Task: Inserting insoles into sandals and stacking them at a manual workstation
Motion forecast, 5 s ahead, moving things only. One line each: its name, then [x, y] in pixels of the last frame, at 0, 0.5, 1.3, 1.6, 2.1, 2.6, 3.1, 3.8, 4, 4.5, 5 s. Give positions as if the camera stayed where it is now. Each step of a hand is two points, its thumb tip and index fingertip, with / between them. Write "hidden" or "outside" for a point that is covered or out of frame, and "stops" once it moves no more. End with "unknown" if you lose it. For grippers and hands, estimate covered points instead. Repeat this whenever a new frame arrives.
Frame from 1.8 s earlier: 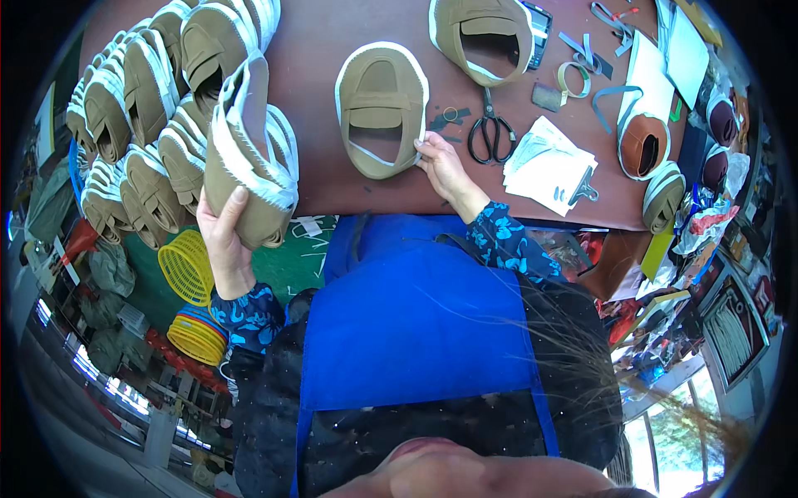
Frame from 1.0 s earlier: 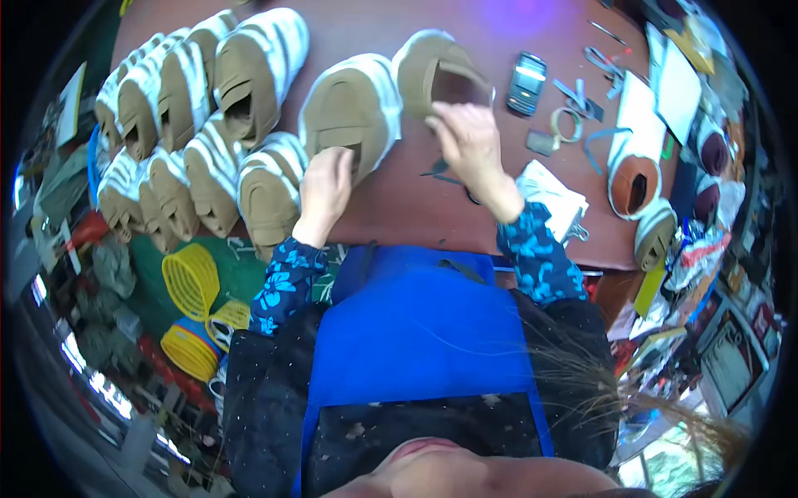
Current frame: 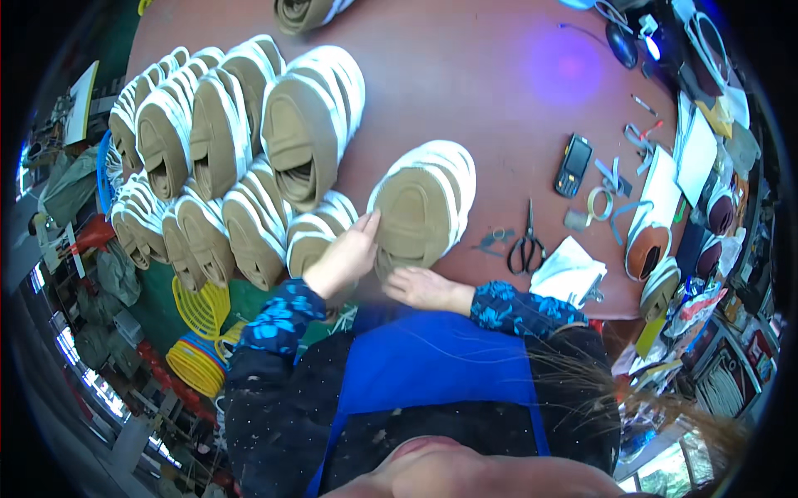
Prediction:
stack of tan shoe uppers: [309, 12] outside [421, 2] [502, 167] [544, 212] [533, 216] [532, 216] [530, 207] stops
black mobile phone: [572, 164] [572, 164] [572, 164] [572, 164] [574, 156] [628, 145] stops
roll of tape: [600, 203] [600, 203] [600, 203] [600, 203] [593, 194] [605, 188] [619, 182] stops
clipped bundle of white papers: [569, 273] [569, 273] [569, 273] [569, 273] [569, 273] [569, 273] [558, 270] [602, 271] stops
left hand: [368, 236]/[379, 211] [323, 2]/outside [419, 76]/[392, 33] [507, 248]/[510, 219] [545, 278]/[539, 263] [519, 258]/[520, 258] [514, 259]/[517, 253] [512, 305]/[505, 285] [522, 297]/[520, 284] [490, 298]/[478, 271] [516, 293]/[510, 280]
right hand: [404, 298]/[389, 288] [438, 114]/[436, 106] outside [543, 176]/[528, 162] [560, 166]/[586, 155] [611, 166]/[620, 158] [584, 282]/[596, 277] [581, 253]/[583, 238] [563, 241]/[562, 234] [564, 232]/[563, 222] [566, 247]/[560, 230]

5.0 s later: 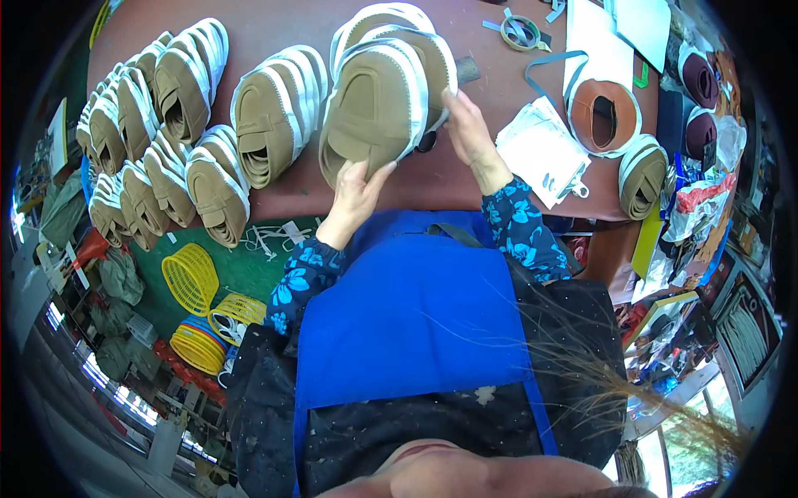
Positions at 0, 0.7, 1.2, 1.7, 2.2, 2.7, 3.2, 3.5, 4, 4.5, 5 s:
tan shoe upper: [372, 115] [330, 138] [347, 133] [248, 137] [252, 146] stops
small bunch of tan shoe uppers: hidden hidden hidden [381, 108] [375, 102] [374, 102] [379, 102] [382, 100] [369, 112] [367, 124] [346, 141]
left hand: [388, 169]/[382, 157] [374, 174]/[363, 156] [382, 175]/[366, 156] [271, 162]/[255, 175] [367, 126]/[375, 127] [380, 122]/[383, 132] [374, 122]/[377, 130] [377, 103]/[381, 122] [381, 167]/[380, 160] [388, 182]/[374, 163] [376, 191]/[365, 171]
right hand: [435, 99]/[431, 87] [425, 107]/[425, 94] [424, 105]/[438, 89] [435, 103]/[449, 89] [385, 108]/[396, 97] [391, 107]/[406, 93] [422, 103]/[430, 90] [425, 108]/[429, 101] [410, 130]/[410, 127] [411, 130]/[414, 127] [437, 88]/[437, 83]

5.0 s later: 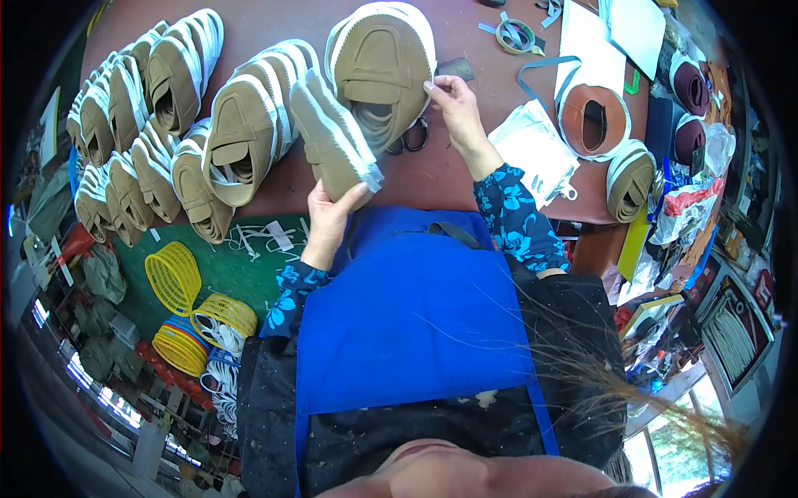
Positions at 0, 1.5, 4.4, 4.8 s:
stack of tan shoe uppers: [380, 75] [380, 75] [357, 77] [364, 82]
small bunch of tan shoe uppers: [334, 137] [235, 119] hidden hidden
left hand: [364, 187]/[353, 167] [248, 150]/[233, 155] [314, 146]/[317, 132] [354, 148]/[337, 126]
right hand: [428, 85]/[428, 80] [421, 86]/[425, 86] [437, 67]/[435, 61] [383, 88]/[378, 85]

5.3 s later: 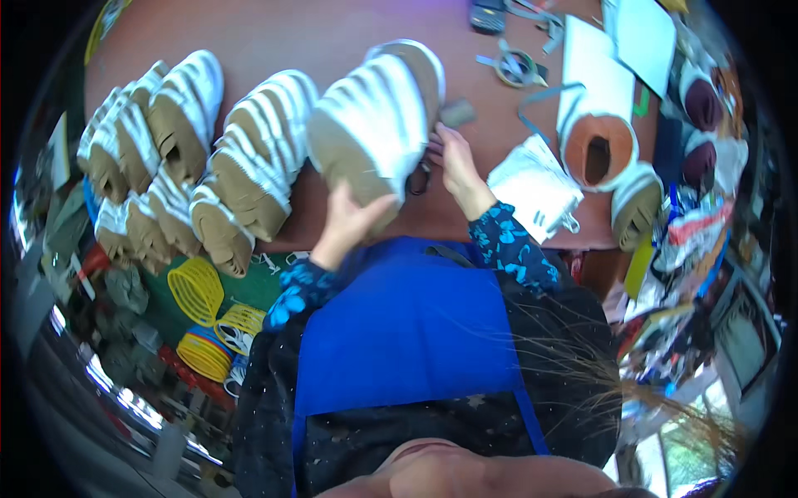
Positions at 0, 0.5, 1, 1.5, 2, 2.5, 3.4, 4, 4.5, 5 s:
stack of tan shoe uppers: [372, 131] [294, 145] [179, 140] [181, 110] [167, 102] [191, 92] [193, 97] [179, 104] [188, 99] [176, 104]
tan shoe upper: hidden hidden hidden hidden hidden [241, 71] outside [223, 10] [223, 10] hidden
tan shoe upper: hidden hidden hidden hidden hidden hidden [193, 81] [136, 73] [270, 2] [133, 50]
tan shoe upper: hidden hidden hidden hidden hidden hidden hidden hidden [226, 83] [210, 87]
left hand: [393, 197]/[377, 173] [280, 201]/[255, 154] [215, 183]/[212, 177] [197, 147]/[207, 141] [152, 128]/[170, 111] [193, 83]/[197, 64] [192, 73]/[207, 60] [184, 68]/[206, 62] [192, 80]/[204, 71] [179, 72]/[200, 66]
right hand: [440, 125]/[430, 127] [384, 60]/[346, 71] [217, 97]/[227, 96] [210, 55]/[219, 62] [158, 122]/[171, 49] [177, 150]/[183, 122] outside outside outside [231, 41]/[231, 32]

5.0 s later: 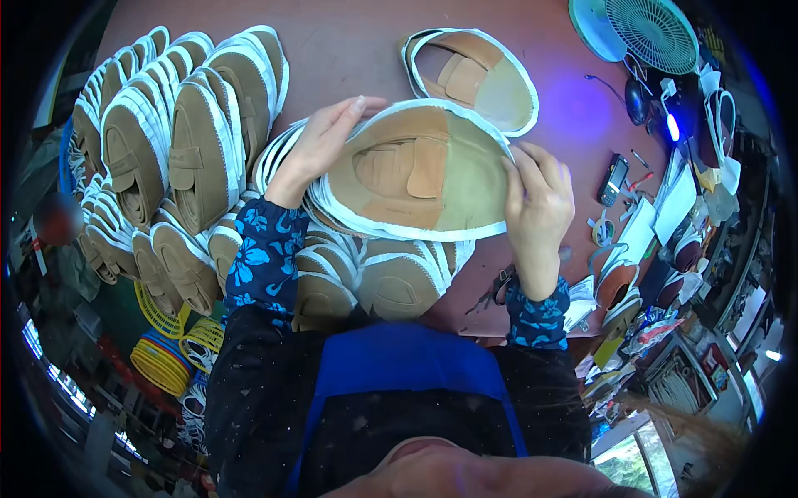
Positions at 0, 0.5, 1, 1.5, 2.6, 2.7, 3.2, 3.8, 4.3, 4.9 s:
stack of tan shoe uppers: [380, 174] [392, 174] [431, 178] [431, 178] [423, 168] [412, 167] [402, 172] [408, 174] [387, 162] [386, 169]
tan shoe upper: [421, 169] [553, 118] [506, 94] [516, 109] [476, 78] [476, 78] [476, 78] [476, 78] [476, 78] hidden
tan shoe upper: hidden [418, 170] [450, 174] [450, 174] [422, 173] [422, 169] [442, 164] [573, 11] [560, 17] [560, 17]
tan shoe upper: hidden hidden hidden hidden hidden hidden hidden [414, 174] [411, 156] [472, 88]
left hand: [361, 100]/[382, 106] [376, 124]/[387, 116] [432, 65]/[437, 41] [509, 63]/[505, 55] [312, 136]/[321, 118] [329, 139]/[335, 118] [328, 130]/[334, 118] [349, 118]/[355, 111] [352, 103]/[352, 100] [346, 111]/[346, 113]
right hand: [514, 162]/[519, 150] [618, 150]/[615, 145] [575, 124]/[575, 122] [601, 133]/[598, 128] [518, 98]/[515, 101] [501, 166]/[508, 160] [520, 162]/[519, 156] [604, 43]/[602, 43] [483, 160]/[494, 155] [530, 115]/[535, 111]

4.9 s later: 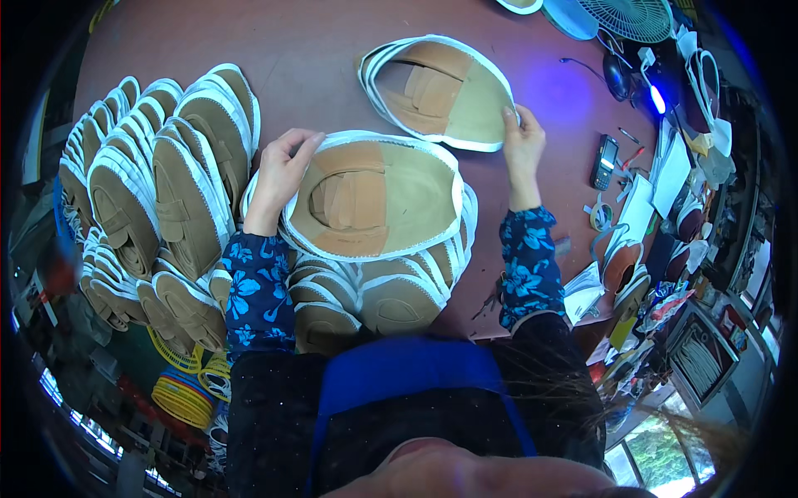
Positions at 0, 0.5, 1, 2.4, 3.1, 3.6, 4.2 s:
tan shoe upper: [443, 93] [491, 91] [488, 95] hidden hidden hidden hidden
tan shoe upper: [374, 195] [376, 188] [371, 196] [368, 190] [511, 96] [502, 95] [513, 97]
left hand: [318, 140]/[320, 141] [322, 130]/[322, 130] [317, 134]/[317, 135] [315, 126]/[317, 135] [271, 179]/[264, 164] [264, 177]/[262, 163] [265, 175]/[263, 162]
right hand: [508, 111]/[512, 106] [536, 110]/[547, 109] [442, 185]/[446, 174] [435, 184]/[448, 170] [576, 124]/[575, 119] [557, 120]/[558, 116] [575, 128]/[570, 126]

